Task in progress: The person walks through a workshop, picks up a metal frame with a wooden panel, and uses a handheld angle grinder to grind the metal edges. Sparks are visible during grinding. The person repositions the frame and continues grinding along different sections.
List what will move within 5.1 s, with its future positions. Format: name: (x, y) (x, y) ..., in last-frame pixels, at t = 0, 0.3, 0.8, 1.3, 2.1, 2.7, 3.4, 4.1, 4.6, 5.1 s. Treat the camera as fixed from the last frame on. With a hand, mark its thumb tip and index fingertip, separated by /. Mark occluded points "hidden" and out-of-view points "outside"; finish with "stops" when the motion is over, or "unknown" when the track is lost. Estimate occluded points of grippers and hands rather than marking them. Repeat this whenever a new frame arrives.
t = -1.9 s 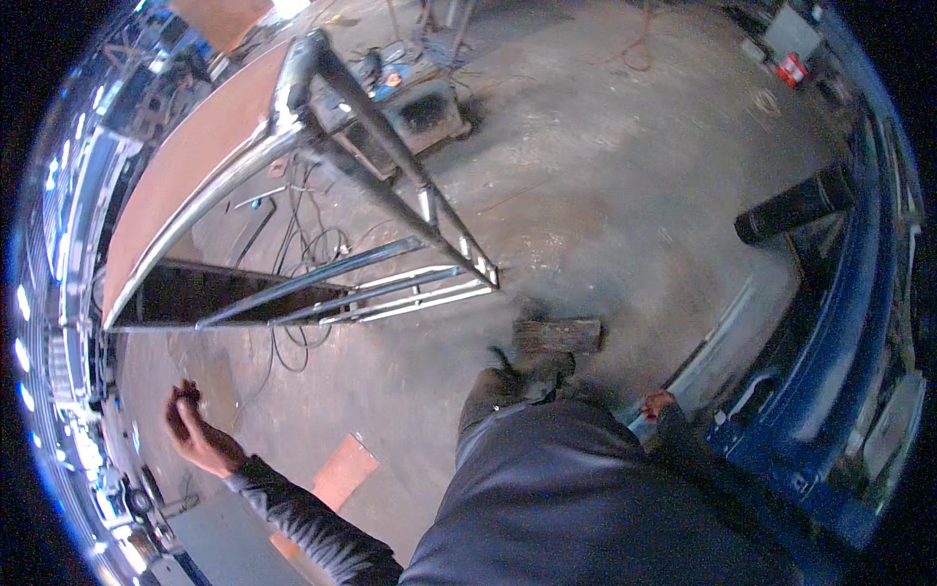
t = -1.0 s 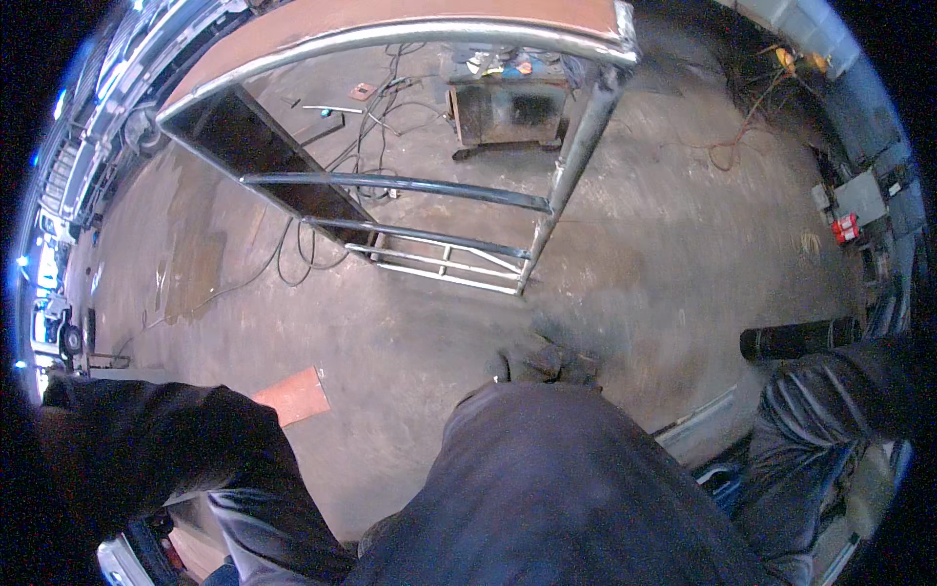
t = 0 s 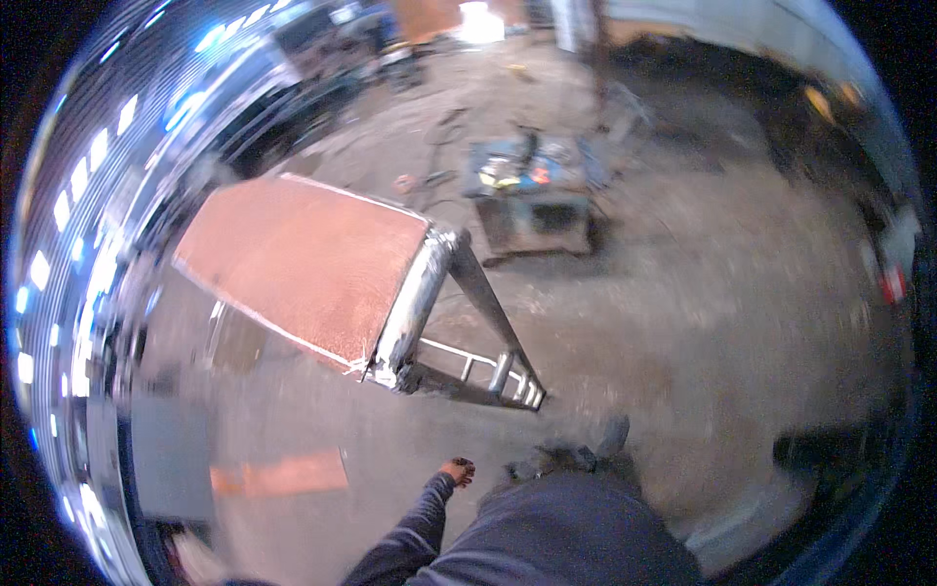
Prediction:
clear safety glasses: hidden (561, 149) (561, 149) (561, 149) (561, 149) (553, 148) (661, 303) (712, 450) (598, 566) (472, 576)
left hand: (473, 470)/(475, 471) (522, 446)/(526, 451) (562, 434)/(560, 437) (546, 383)/(545, 382) (672, 361)/(670, 363) (680, 361)/(676, 365) (704, 383)/(699, 388) (706, 466)/(701, 465) (617, 580)/(614, 578) outside
right hand: (654, 505)/(658, 500) (699, 450)/(699, 446) (685, 340)/(683, 337) (626, 264)/(624, 266) (568, 184)/(562, 178) (561, 167)/(560, 164) (643, 290)/(642, 286) (671, 438)/(672, 439) (523, 501)/(522, 502) (452, 493)/(452, 486)

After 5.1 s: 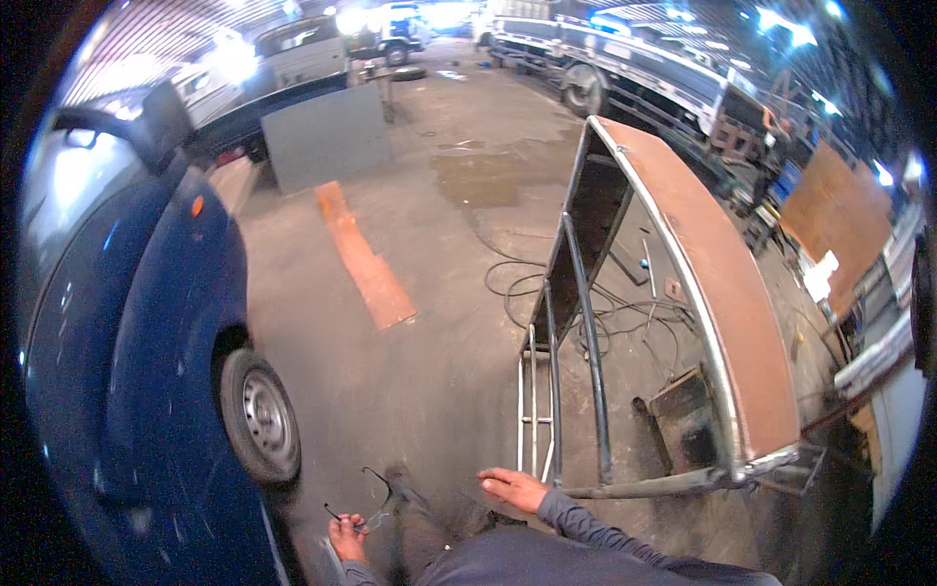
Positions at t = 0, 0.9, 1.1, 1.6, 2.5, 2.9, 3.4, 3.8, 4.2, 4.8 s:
clear safety glasses: (369, 508) (334, 352) (366, 301) (451, 227) (475, 206) (473, 202) (481, 209) (494, 210) (485, 209) (451, 227)
left hand: (343, 519)/(344, 517) (314, 351)/(315, 354) (346, 300)/(347, 303) (436, 223)/(437, 225) (467, 201)/(468, 202) (465, 198)/(465, 200) (475, 202)/(475, 204) (490, 205)/(491, 209) (484, 205)/(485, 208) (464, 217)/(466, 222)
right hand: (483, 481)/(478, 473) (652, 211)/(699, 214) (631, 191)/(677, 191) (592, 154)/(634, 146) (596, 143)/(632, 148) (545, 155)/(565, 168) (451, 269)/(458, 286) (459, 268)/(460, 277) (453, 265)/(453, 274) (444, 258)/(457, 270)

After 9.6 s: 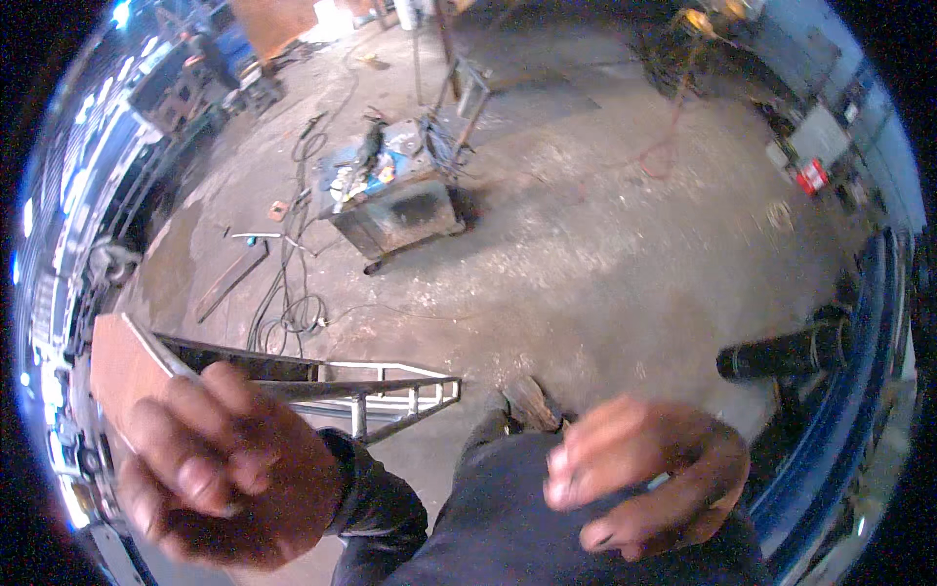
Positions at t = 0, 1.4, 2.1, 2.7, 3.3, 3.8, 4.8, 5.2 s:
metal tube frame with brown panel: (271, 384) (271, 384) (261, 387) (248, 408) (300, 409) (307, 423) (246, 374) (262, 365)
left hand: (168, 537)/(175, 509) (319, 479)/(283, 489) (322, 441)/(315, 437) (319, 463)/(322, 467) (313, 446)/(319, 457) (315, 437)/(323, 448) (344, 404)/(326, 408) (363, 410)/(353, 400)
right hand: (621, 568)/(596, 552) (748, 371)/(741, 368) (601, 363)/(591, 359) (549, 242)/(543, 244) (517, 259)/(515, 263) (450, 308)/(427, 308) (319, 365)/(318, 357) (314, 331)/(313, 327)

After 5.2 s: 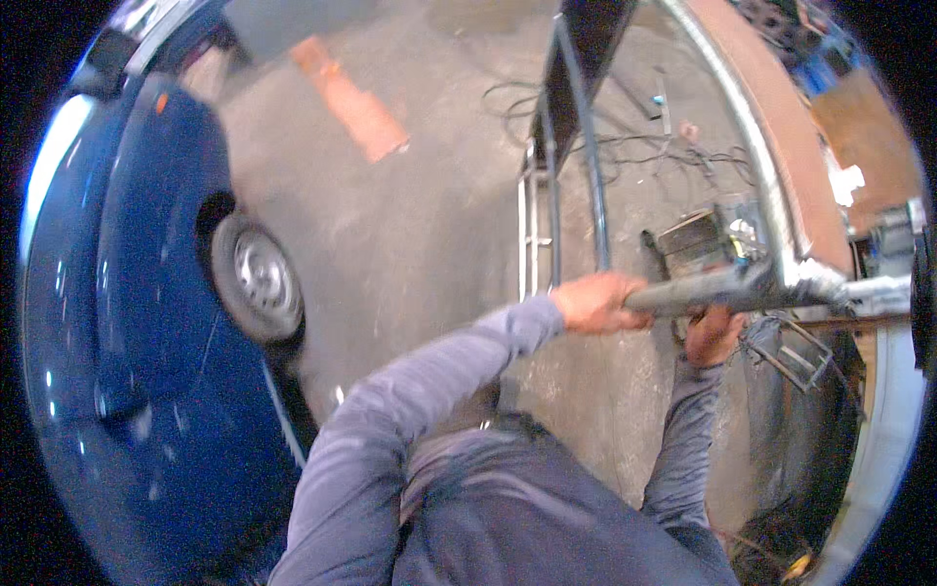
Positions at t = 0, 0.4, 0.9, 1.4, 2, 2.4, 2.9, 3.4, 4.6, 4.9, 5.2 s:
metal tube frame with brown panel: (666, 190) (645, 159) (617, 135) (625, 132) (634, 134) (633, 126) (633, 131) (628, 115) (528, 146) stops
left hand: (645, 325)/(644, 307) (634, 347)/(633, 331) (614, 337)/(617, 325) (611, 336)/(609, 326) (614, 341)/(616, 330) (620, 335)/(624, 320) (602, 331)/(607, 316) (596, 287)/(595, 284) (489, 304)/(490, 304) (492, 400)/(489, 406) (516, 399)/(512, 403)
right hand: (723, 286)/(717, 276) (673, 332)/(672, 323) (640, 311)/(663, 303) (665, 297)/(674, 291) (655, 314)/(672, 307) (662, 299)/(673, 296) (659, 299)/(670, 295) (662, 262)/(684, 257) (675, 388)/(673, 378) (725, 343)/(723, 334) (749, 318)/(749, 308)

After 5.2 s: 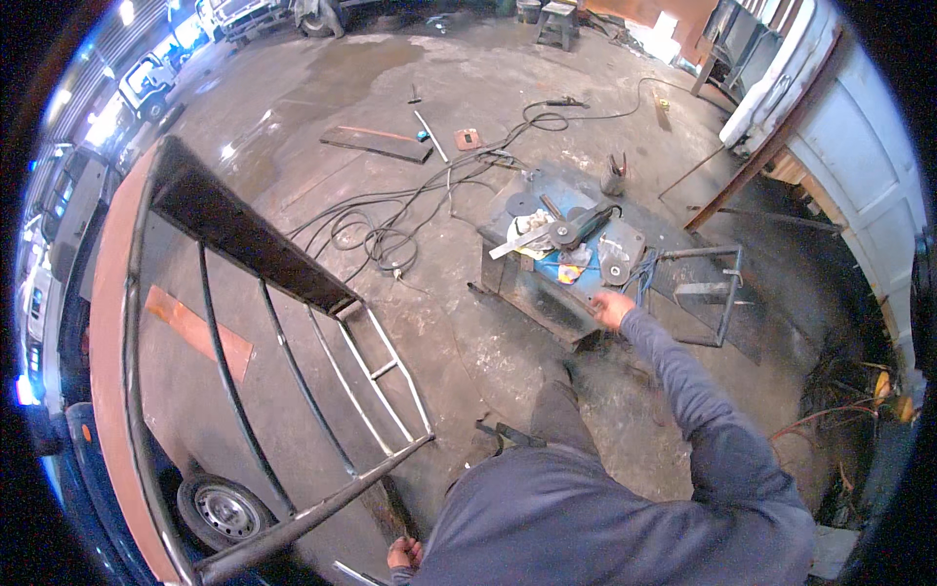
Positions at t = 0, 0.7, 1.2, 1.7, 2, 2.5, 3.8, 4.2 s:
green angle grinder: (581, 226) (578, 237) (580, 238) (576, 224) (575, 212) (514, 182) (355, 223) (368, 252)
left hand: (402, 535)/(408, 535) (484, 548)/(486, 543) (499, 511)/(494, 511) (543, 319)/(539, 323) (589, 247)/(588, 252) (514, 184)/(511, 178) (347, 223)/(347, 219) (375, 258)/(341, 250)
right hand: (595, 317)/(591, 303) (613, 227)/(599, 214) (618, 238)/(607, 223) (616, 230)/(606, 219) (621, 223)/(608, 214) (608, 201)/(597, 192) (512, 174)/(512, 179) (415, 147)/(412, 152)

